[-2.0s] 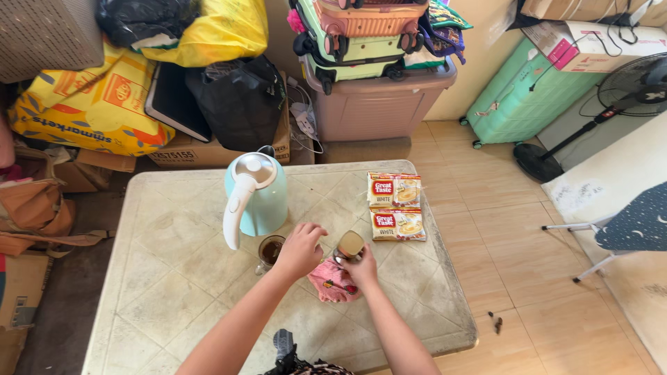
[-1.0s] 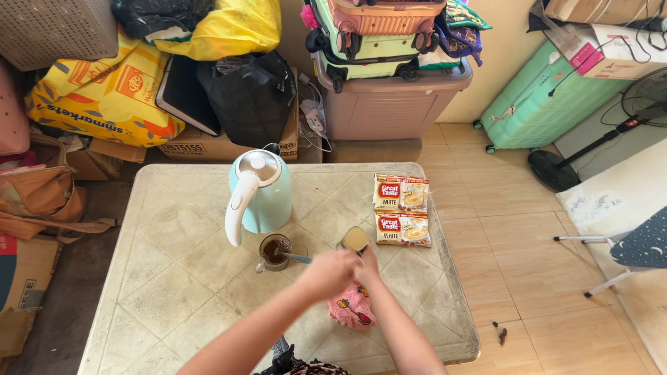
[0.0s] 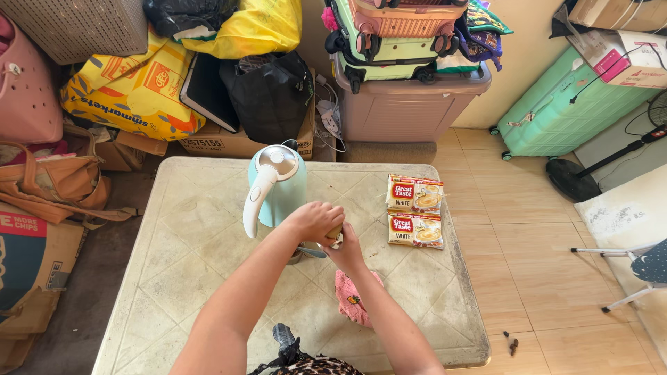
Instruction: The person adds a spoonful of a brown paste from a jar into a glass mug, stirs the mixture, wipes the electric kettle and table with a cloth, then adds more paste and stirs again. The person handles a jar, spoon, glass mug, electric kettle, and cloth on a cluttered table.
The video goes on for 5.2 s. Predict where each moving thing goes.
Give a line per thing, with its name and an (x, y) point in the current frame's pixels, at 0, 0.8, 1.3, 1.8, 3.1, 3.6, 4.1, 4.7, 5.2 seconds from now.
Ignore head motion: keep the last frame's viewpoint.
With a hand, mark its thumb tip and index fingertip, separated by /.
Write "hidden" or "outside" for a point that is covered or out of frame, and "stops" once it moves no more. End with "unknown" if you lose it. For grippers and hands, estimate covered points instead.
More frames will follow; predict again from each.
small glass coffee jar: (332, 239) (331, 237) (310, 238) (299, 236) (331, 237) (367, 239) (414, 260) stops
gold jar lid: (333, 230) (327, 206) (272, 235) (267, 236) (325, 218) (369, 227) (420, 254) stops
pink fruit-print cloth: (354, 298) (354, 298) (354, 298) (354, 298) (354, 298) (354, 298) (354, 299) (355, 291) (354, 282)
left hand: (333, 239)/(335, 218) (338, 201)/(316, 202) (278, 221)/(272, 224) (275, 222)/(268, 224) (337, 231)/(324, 213) (358, 247)/(383, 215) (354, 314)/(363, 300) (345, 315)/(348, 287) (322, 319)/(319, 278)
right hand: (322, 244)/(332, 226) (319, 246)/(338, 229) (313, 253)/(319, 229) (315, 246)/(311, 223) (320, 250)/(339, 224) (354, 250)/(364, 230) (398, 266)/(418, 260) (379, 292)/(384, 283) (342, 296)/(348, 277)

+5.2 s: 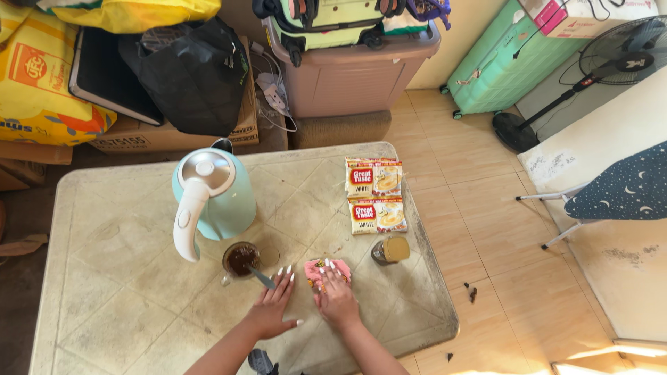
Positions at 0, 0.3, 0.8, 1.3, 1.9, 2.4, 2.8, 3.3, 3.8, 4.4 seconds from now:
pink fruit-print cloth: (327, 273) (344, 242) (337, 269) (341, 265) (336, 224) (324, 175) (319, 224) (302, 289) (262, 314) (262, 314)
metal spoon: (260, 276) (260, 276) (260, 276) (260, 276) (260, 276) (260, 276) (260, 276) (260, 276) (234, 266) (236, 267)
left hand: (298, 322)/(290, 278) (298, 324)/(292, 278) (299, 322)/(291, 277) (302, 317)/(289, 276) (296, 322)/(294, 282) (292, 311)/(298, 276) (301, 329)/(295, 275) (255, 314)/(262, 305) (227, 284)/(221, 263) (234, 278)/(231, 269)
right hand: (317, 292)/(321, 271) (345, 232)/(344, 219) (326, 283)/(330, 262) (340, 274)/(349, 252) (319, 239)/(319, 218) (307, 184)/(308, 168) (310, 245)/(308, 229) (288, 307)/(293, 279) (244, 270)/(235, 261) (241, 266)/(240, 257)

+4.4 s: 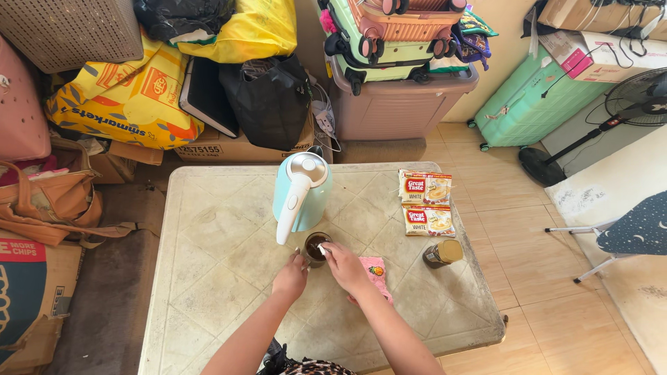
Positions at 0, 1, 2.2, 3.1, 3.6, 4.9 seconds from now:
metal spoon: (324, 252) (352, 253) (325, 255) (328, 258) (338, 258) (318, 257)
right hand: (326, 253)/(323, 246) (373, 254)/(364, 253) (327, 258)/(325, 251) (331, 262)/(328, 255) (341, 270)/(340, 257) (323, 260)/(322, 253)

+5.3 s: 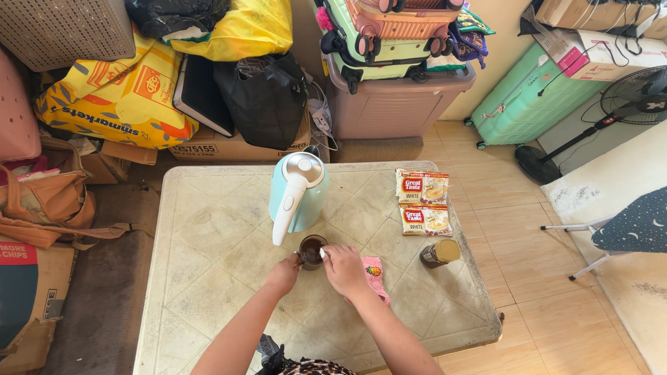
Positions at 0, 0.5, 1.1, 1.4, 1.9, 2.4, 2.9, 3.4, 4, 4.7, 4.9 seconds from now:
metal spoon: (322, 253) (321, 251) (315, 253) (323, 252) (329, 251) (343, 256) (350, 244) (319, 259) (320, 252) (344, 256) (345, 252)
right hand: (325, 256)/(324, 250) (325, 253)/(324, 249) (321, 259)/(318, 251) (327, 256)/(326, 250) (334, 254)/(333, 250) (364, 256)/(354, 256) (372, 254)/(366, 248) (326, 264)/(318, 256) (325, 254)/(322, 247) (365, 257)/(355, 256) (369, 254)/(359, 253)

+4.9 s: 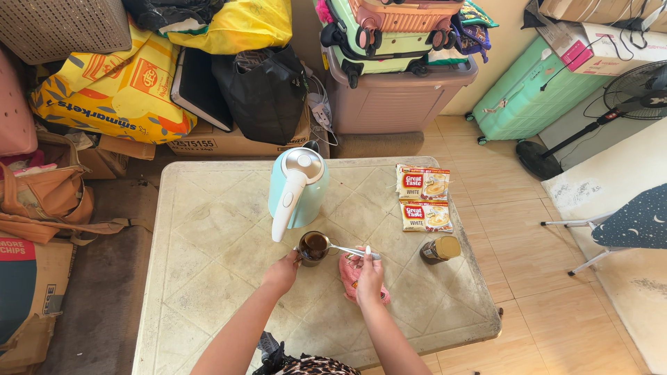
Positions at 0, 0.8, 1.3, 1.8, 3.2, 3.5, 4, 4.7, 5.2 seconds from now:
metal spoon: (344, 248) (333, 250) (320, 253) (326, 242) (331, 252) (335, 256) (338, 251) (337, 238) (359, 233)
glass mug: (314, 247) (313, 248) (313, 248) (312, 248) (316, 248) (321, 249) (323, 244) (349, 242) (359, 241)
left hand: (295, 264)/(296, 255) (295, 264)/(296, 256) (295, 264)/(296, 256) (295, 264)/(296, 255) (314, 272)/(305, 266) (318, 282)/(312, 265) (342, 261)/(345, 256) (333, 238)/(331, 233) (358, 231)/(353, 230)
right hand: (369, 250)/(358, 249) (340, 261)/(338, 252) (325, 259)/(322, 252) (330, 244)/(329, 238) (330, 257)/(330, 246) (327, 268)/(341, 247) (324, 266)/(326, 262) (366, 249)/(367, 243) (372, 266)/(381, 250)

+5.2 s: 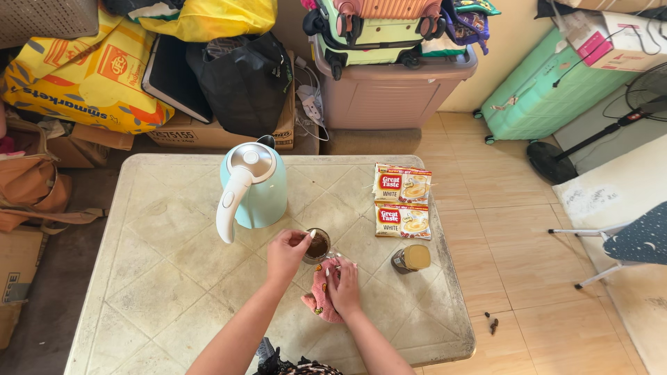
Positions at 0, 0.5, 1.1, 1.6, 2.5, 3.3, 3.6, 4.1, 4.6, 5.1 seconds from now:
metal spoon: (310, 239) (306, 241) (309, 243) (318, 245) (311, 242) (293, 238) (286, 236) (298, 234) (315, 248) (321, 244)
left hand: (308, 236)/(305, 235) (304, 240)/(300, 240) (307, 242)/(304, 233) (315, 247)/(314, 242) (310, 244)/(310, 240) (282, 230)/(283, 233) (264, 226)/(267, 229) (285, 230)/(284, 225) (312, 254)/(311, 248) (318, 246)/(317, 243)
right hand: (329, 273)/(339, 257) (333, 259)/(336, 252) stops

